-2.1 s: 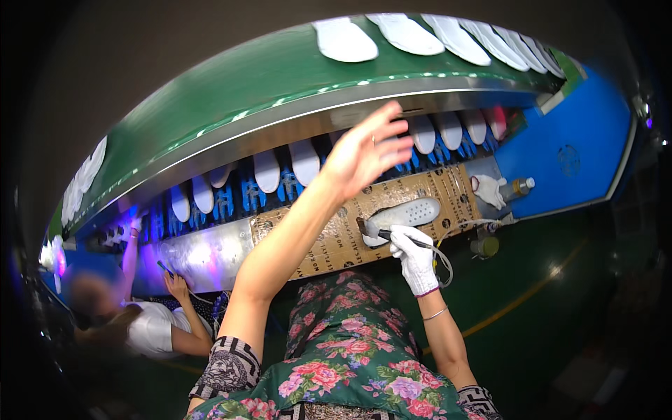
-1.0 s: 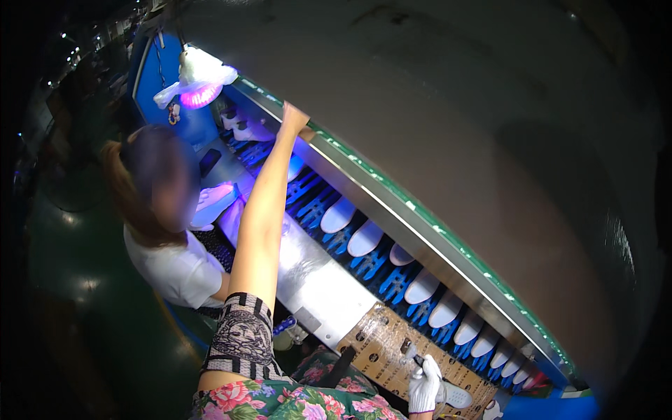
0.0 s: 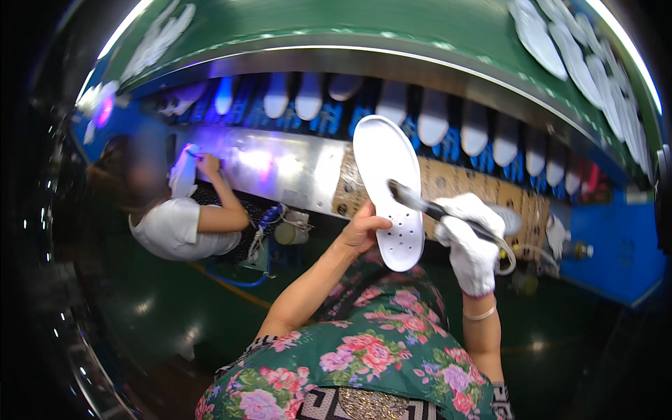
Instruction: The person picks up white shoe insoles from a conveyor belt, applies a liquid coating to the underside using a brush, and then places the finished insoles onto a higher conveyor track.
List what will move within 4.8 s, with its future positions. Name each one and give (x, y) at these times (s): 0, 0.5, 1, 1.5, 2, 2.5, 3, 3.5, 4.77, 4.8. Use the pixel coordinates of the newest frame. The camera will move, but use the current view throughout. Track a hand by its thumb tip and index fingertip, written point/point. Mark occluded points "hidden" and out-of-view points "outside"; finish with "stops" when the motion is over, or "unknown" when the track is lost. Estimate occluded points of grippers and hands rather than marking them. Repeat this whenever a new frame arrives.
glue brush with black handle and feed tube: (443, 214) (462, 207) (453, 204) (414, 231) (417, 227) (401, 252) (411, 231) (395, 248) (444, 226) (444, 230)
white perforated shoe sole: (390, 192) (420, 214) (411, 213) (388, 197) (367, 175) (360, 160) (386, 145) (419, 167) (403, 206) (398, 204)
left hand: (389, 224)/(398, 191) (383, 184)/(437, 186) (367, 189)/(433, 187) (354, 181)/(410, 179) (318, 169)/(404, 172) (309, 151)/(393, 156) (340, 121)/(414, 130) (393, 121)/(434, 159) (377, 179)/(401, 187) (369, 175)/(397, 183)
right hand: (445, 222)/(444, 208) (454, 212)/(462, 198) (444, 208)/(449, 196) (406, 235)/(402, 223) (410, 235)/(412, 220) (390, 261)/(389, 250) (401, 240)/(400, 228) (389, 256)/(386, 245) (433, 223)/(432, 210) (430, 227)/(430, 214)

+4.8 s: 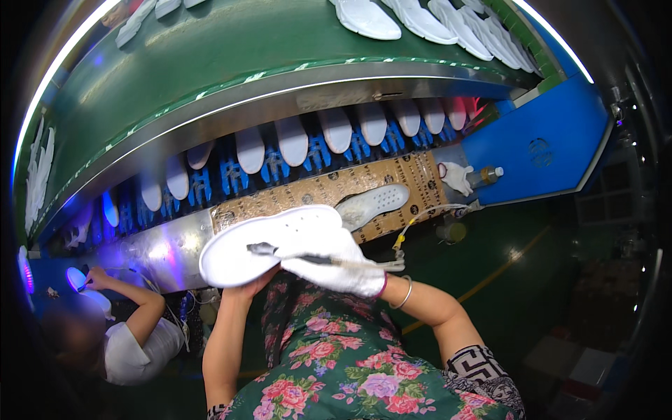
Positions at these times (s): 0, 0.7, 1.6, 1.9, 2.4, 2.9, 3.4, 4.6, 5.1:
glue brush with black handle and feed tube: (304, 257) (290, 218) (275, 258) (277, 265) (303, 250) (303, 269) (296, 275) (337, 206) (391, 229)
white perforated shoe sole: (273, 244) (285, 232) (266, 209) (259, 202) (246, 196) (252, 195) (270, 199) (293, 222) (279, 103)
left hand: (233, 233)/(262, 225) (252, 252)/(294, 220) (236, 238)/(305, 209) (227, 234)/(293, 200) (215, 225)/(282, 185) (209, 214)/(290, 191) (216, 183)/(300, 188) (257, 213)/(310, 214) (218, 120)/(305, 85)
right hand: (290, 262)/(281, 251) (292, 238)/(278, 217) (281, 268)/(272, 248) (283, 272)/(274, 261) (299, 267)/(294, 255) (299, 280)/(293, 268) (298, 286)/(287, 278) (327, 208)/(323, 198) (393, 229)/(392, 221)

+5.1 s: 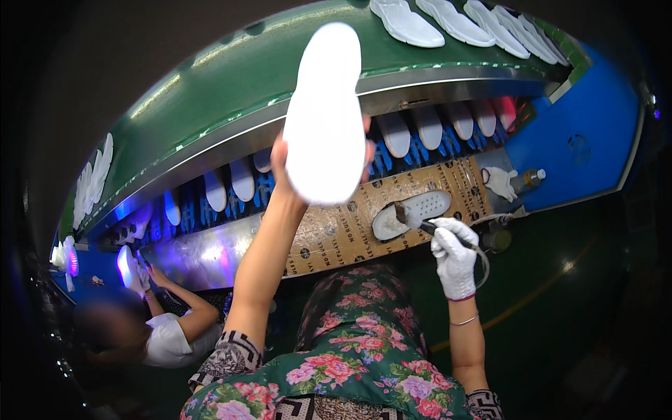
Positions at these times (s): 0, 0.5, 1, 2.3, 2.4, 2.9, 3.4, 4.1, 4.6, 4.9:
glue brush with black handle and feed tube: (435, 230) (400, 227) (354, 215) (355, 229) (355, 227) (334, 234) (331, 242) (331, 256) (321, 281) (323, 288)
white perforated shoe sole: hidden hidden hidden (336, 242) (336, 242) (343, 239) (310, 240) (278, 233) (263, 227) (261, 218)
left hand: (273, 131)/(348, 98) (289, 131)/(305, 116) (111, 187)/(101, 186) (304, 245)/(338, 220) (291, 236)/(340, 211) (300, 236)/(345, 214) (268, 239)/(315, 210) (240, 249)/(303, 211) (222, 243)/(285, 209) (219, 230)/(284, 200)
right hand: (437, 230)/(436, 222) (403, 222)/(400, 215) (359, 208)/(356, 204) (358, 235)/(355, 220) (356, 233)/(354, 219) (339, 241)/(327, 228) (331, 252)/(320, 241) (329, 271)/(321, 262) (324, 287)/(314, 279) (324, 293)/(316, 287)

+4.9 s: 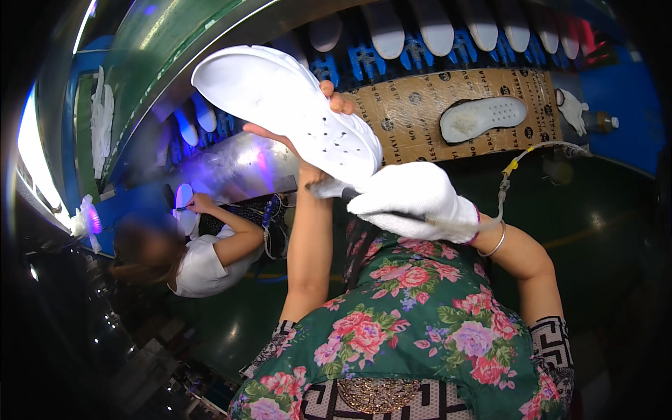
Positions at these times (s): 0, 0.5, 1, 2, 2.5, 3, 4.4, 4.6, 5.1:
glue brush with black handle and feed tube: (370, 203) (377, 189) (366, 192) (396, 148) (394, 130) (387, 122) (401, 161) (406, 163) (388, 206)
white perforated shoe sole: (292, 111) (331, 102) (373, 106) (374, 136) (362, 127) (373, 122) (344, 90) (346, 90) (367, 88)
left hand: (241, 132)/(321, 86) (265, 87)/(362, 69) (344, 68)/(390, 93) (325, 128)/(367, 109) (311, 146)/(372, 101) (340, 141)/(392, 108) (302, 113)/(383, 74) (298, 110)/(391, 79) (298, 83)/(401, 85)
right hand: (371, 209)/(361, 202) (371, 204)/(358, 194) (369, 199)/(354, 192) (398, 154)/(391, 143) (393, 146)/(384, 126) (382, 141)/(374, 115) (396, 181)/(390, 162) (397, 184)/(391, 167) (389, 212)/(379, 203)

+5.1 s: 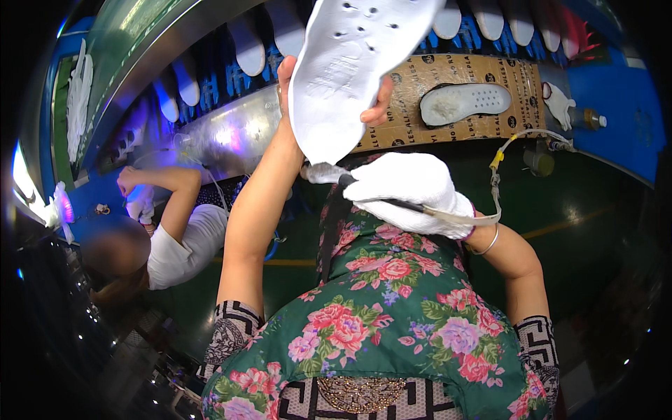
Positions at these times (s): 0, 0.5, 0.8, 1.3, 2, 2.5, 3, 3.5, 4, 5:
glue brush with black handle and feed tube: (368, 192) (367, 192) (374, 161) (430, 94) (475, 125) (454, 112) (415, 102) (388, 105) (430, 96) (386, 104)
white perforated shoe sole: (349, 63) (383, 64) (370, 53) (358, 93) outside hidden hidden hidden hidden hidden
white perforated shoe sole: hidden hidden hidden hidden hidden hidden hidden hidden (250, 100) (381, 113)
left hand: (273, 56)/(387, 62) (290, 46)/(397, 61) (291, 35)/(400, 47) (319, 76)/(383, 76) outside outside (95, 109)/(86, 116) (104, 124)/(92, 125) (255, 128)/(271, 89) (332, 108)/(388, 86)
right hand: (368, 198)/(357, 188) (367, 202)/(355, 191) (372, 167)/(367, 154) (415, 97)/(411, 83) (482, 128)/(479, 117) (462, 109)/(456, 101) (423, 94)/(420, 87) (394, 100)/(389, 92) (440, 95)/(428, 80) (391, 120)/(380, 92)

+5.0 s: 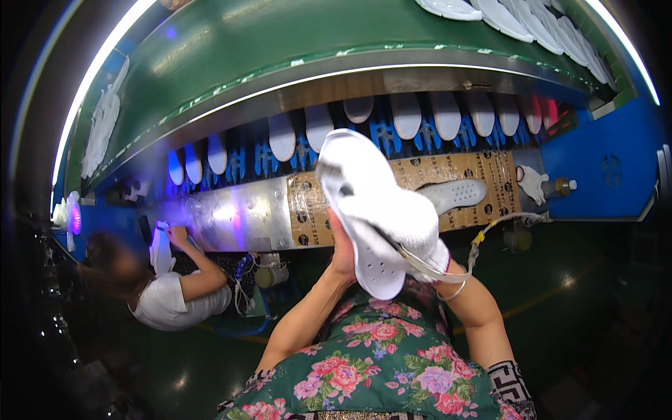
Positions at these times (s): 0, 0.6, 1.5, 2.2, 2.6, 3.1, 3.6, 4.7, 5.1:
glue brush with black handle and feed tube: (361, 212) (351, 213) (335, 252) (331, 264) (324, 277) (333, 253) (355, 213) (330, 224) (333, 227)
white perforated shoe sole: (362, 214) (328, 204) (287, 196) (282, 184) (307, 179) (332, 182) (326, 209) (343, 213) (326, 196)
left hand: (324, 210)/(371, 190) (285, 202)/(334, 178) (249, 208)/(326, 190) (237, 191)/(312, 177) (255, 171)/(328, 166) (304, 157)/(334, 168) (322, 207)/(342, 197) (311, 229)/(359, 205) (294, 215)/(346, 178)
right hand: (365, 223)/(356, 204) (353, 222)/(343, 208) (334, 262)/(326, 251) (331, 272)/(322, 264) (328, 282)/(312, 277) (331, 257)/(323, 249) (356, 218)/(351, 209) (333, 234)/(317, 216) (339, 230)/(336, 209)

